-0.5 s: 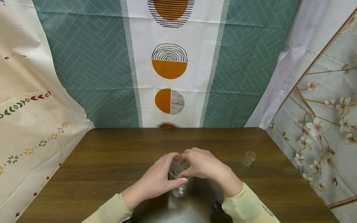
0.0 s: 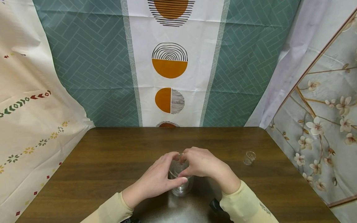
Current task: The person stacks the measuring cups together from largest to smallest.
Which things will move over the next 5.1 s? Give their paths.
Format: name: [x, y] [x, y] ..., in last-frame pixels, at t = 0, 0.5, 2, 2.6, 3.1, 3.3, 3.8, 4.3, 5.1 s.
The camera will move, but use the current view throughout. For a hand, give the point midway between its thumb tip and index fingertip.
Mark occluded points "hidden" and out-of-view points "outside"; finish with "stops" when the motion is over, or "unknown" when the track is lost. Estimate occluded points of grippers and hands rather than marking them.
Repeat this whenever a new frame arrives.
right hand: [179, 172] [179, 173] [183, 168] [186, 166] [189, 163] [193, 160] [200, 152] [206, 150] [214, 147]

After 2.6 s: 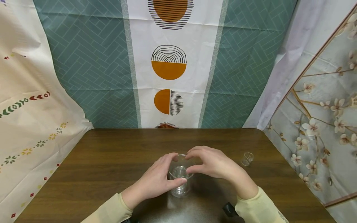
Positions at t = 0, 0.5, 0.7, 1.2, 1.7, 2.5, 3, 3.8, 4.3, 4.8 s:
right hand: [185, 167] [188, 163] [192, 160] [198, 153] [205, 150] [212, 148] unknown

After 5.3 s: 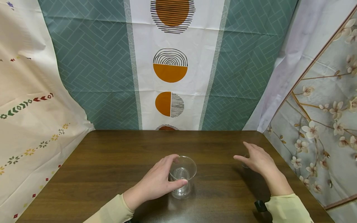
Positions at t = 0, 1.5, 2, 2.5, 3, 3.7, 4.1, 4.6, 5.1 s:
right hand: [239, 150] [244, 157] [245, 159] [245, 160] [245, 160] [247, 160] [246, 160] [245, 160] [242, 158]

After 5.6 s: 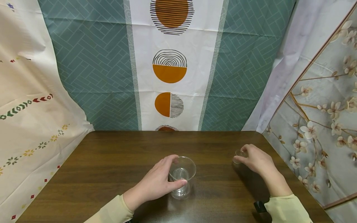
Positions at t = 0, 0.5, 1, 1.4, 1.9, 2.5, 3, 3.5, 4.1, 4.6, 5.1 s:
smallest clear measuring cup: [238, 157] [235, 156] [231, 156] [230, 156] [227, 157] [224, 158] [222, 158] [220, 158] [215, 156] [211, 154] [206, 153]
right hand: [237, 155] [233, 155] [230, 156] [228, 157] [225, 156] [222, 157] [219, 158] [218, 157] [212, 155] [209, 155] [204, 153]

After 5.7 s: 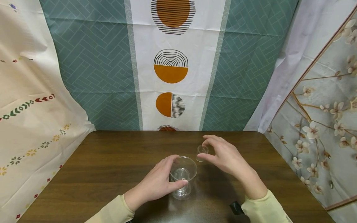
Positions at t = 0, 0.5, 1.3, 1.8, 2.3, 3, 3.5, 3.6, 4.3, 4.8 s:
smallest clear measuring cup: [202, 153] [199, 152] [198, 151] [196, 153] [191, 156] [187, 163] [185, 165] [184, 166] [184, 167] [184, 169]
right hand: [199, 152] [196, 152] [195, 152] [193, 154] [188, 158] [183, 164] [181, 166] [181, 167] [181, 169] [181, 170]

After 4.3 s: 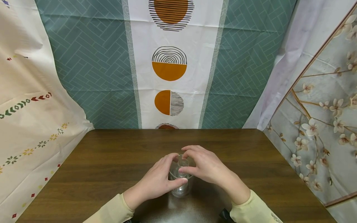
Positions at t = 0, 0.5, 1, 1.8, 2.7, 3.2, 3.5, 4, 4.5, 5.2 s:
right hand: [180, 167] [180, 169] [180, 170] [180, 173] stops

